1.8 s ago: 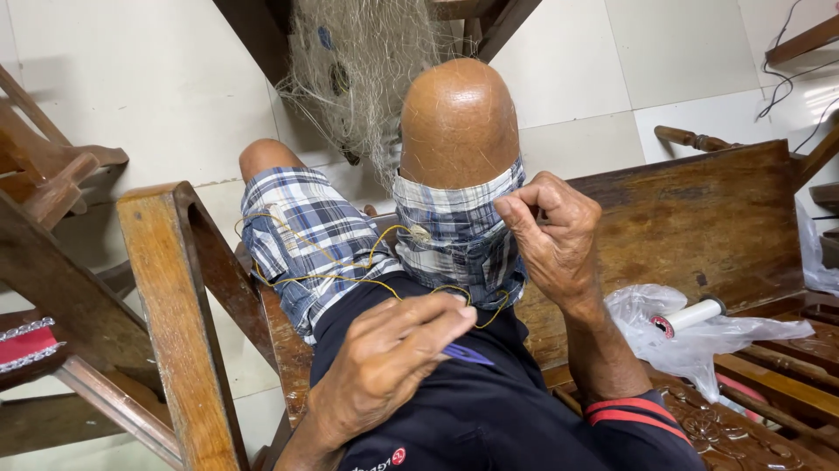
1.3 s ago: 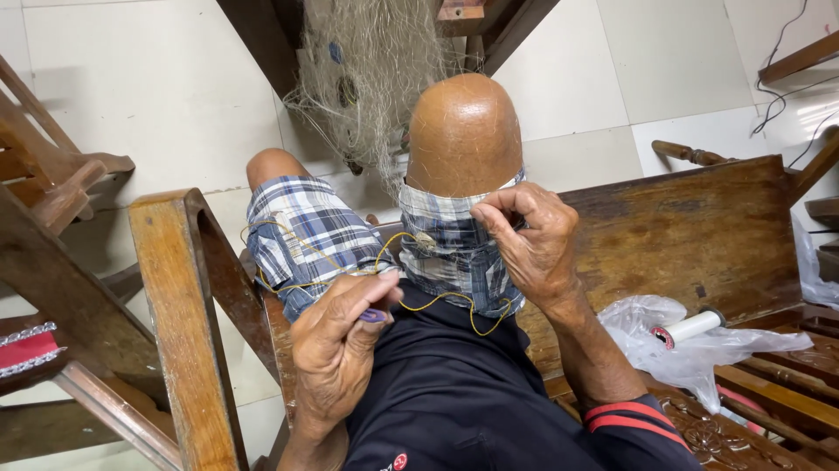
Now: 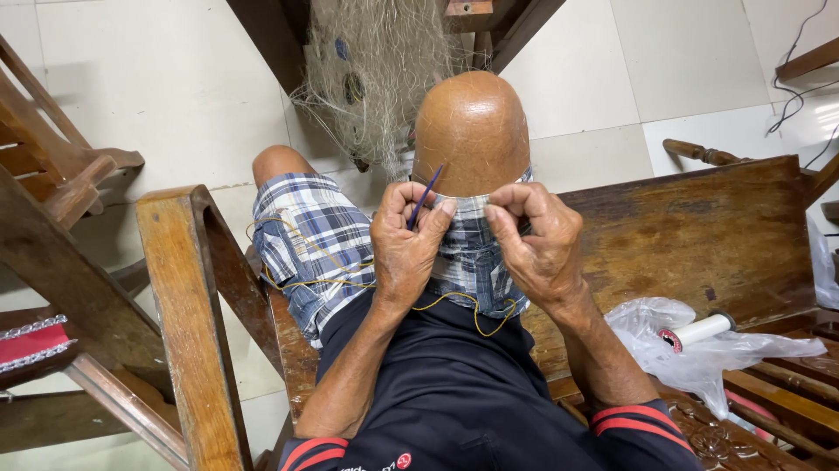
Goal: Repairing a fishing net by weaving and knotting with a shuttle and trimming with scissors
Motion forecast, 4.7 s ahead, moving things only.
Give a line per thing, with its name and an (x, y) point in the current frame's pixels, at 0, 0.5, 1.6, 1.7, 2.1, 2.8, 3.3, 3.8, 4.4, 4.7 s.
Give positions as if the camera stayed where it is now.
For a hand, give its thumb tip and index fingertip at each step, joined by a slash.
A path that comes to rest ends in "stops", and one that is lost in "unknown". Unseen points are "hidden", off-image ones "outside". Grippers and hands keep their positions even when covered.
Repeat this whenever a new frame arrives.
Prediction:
purple netting shuttle: (425, 196) (431, 201) (420, 221) (419, 224) (413, 229) (403, 219) (398, 201) (427, 242) (463, 237) (464, 230)
left hand: (450, 203)/(433, 199) (452, 203)/(444, 210) (441, 214)/(436, 224) (443, 217)/(437, 227) (439, 221)/(433, 231) (427, 212)/(421, 221) (421, 196)/(414, 203) (419, 249)/(430, 236) (455, 255)/(463, 255) (457, 248)/(467, 250)
right hand: (491, 202)/(495, 198) (471, 203)/(477, 184) (483, 202)/(489, 199) (481, 205)/(485, 199) (481, 227)/(477, 204) (483, 216)/(485, 214) (480, 216)/(484, 212) (481, 216)/(486, 212) (481, 216)/(481, 211) (479, 211)/(478, 203)

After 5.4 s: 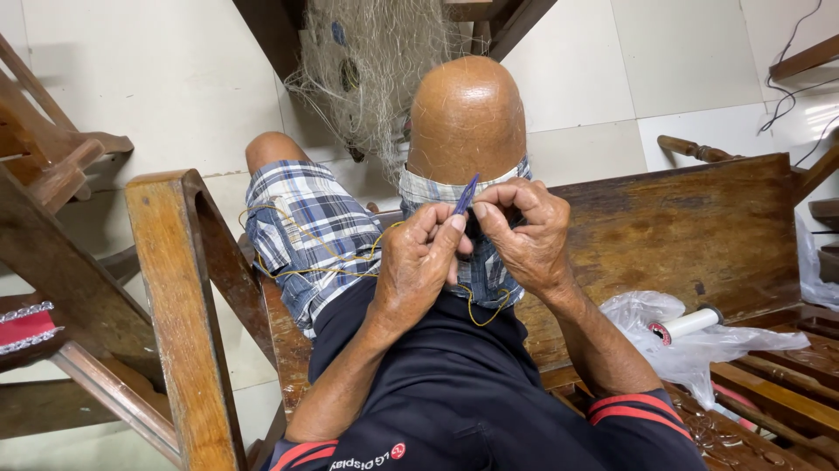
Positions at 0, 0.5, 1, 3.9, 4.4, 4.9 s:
purple netting shuttle: (464, 199) (476, 184) (483, 180) hidden hidden hidden
translucent nylon fishing net: (374, 69) (371, 62) (373, 58) (374, 33) stops
left hand: (459, 219)/(468, 218) (466, 202)/(471, 198) (474, 198)/(480, 197) (458, 222)/(423, 175) (443, 230)/(409, 185) (402, 267)/(375, 226)
right hand: (477, 201)/(478, 200) (482, 211)/(478, 195) (502, 168)/(491, 167) unknown

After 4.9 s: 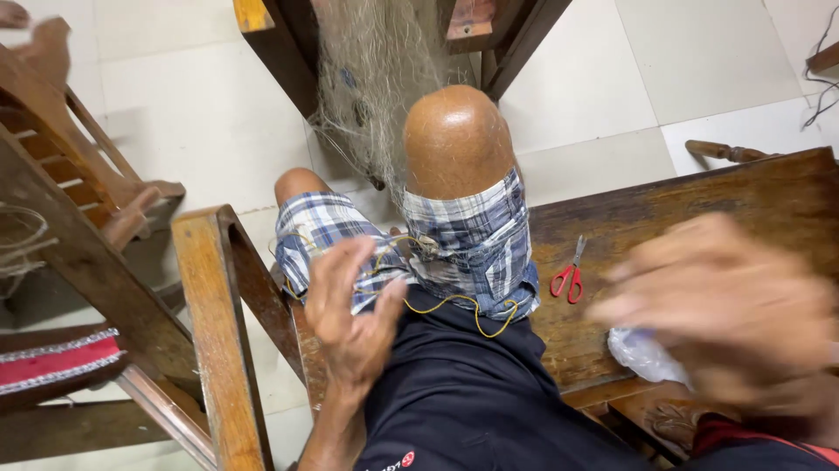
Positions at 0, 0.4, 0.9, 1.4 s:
purple netting shuttle: hidden (461, 388) (463, 430) hidden
left hand: (400, 280)/(374, 244) (452, 389)/(464, 349) (460, 428)/(482, 418) (405, 449)/(399, 458)
right hand: (641, 308)/(612, 307) (467, 385)/(450, 369) (492, 236)/(489, 216) (484, 222)/(482, 203)

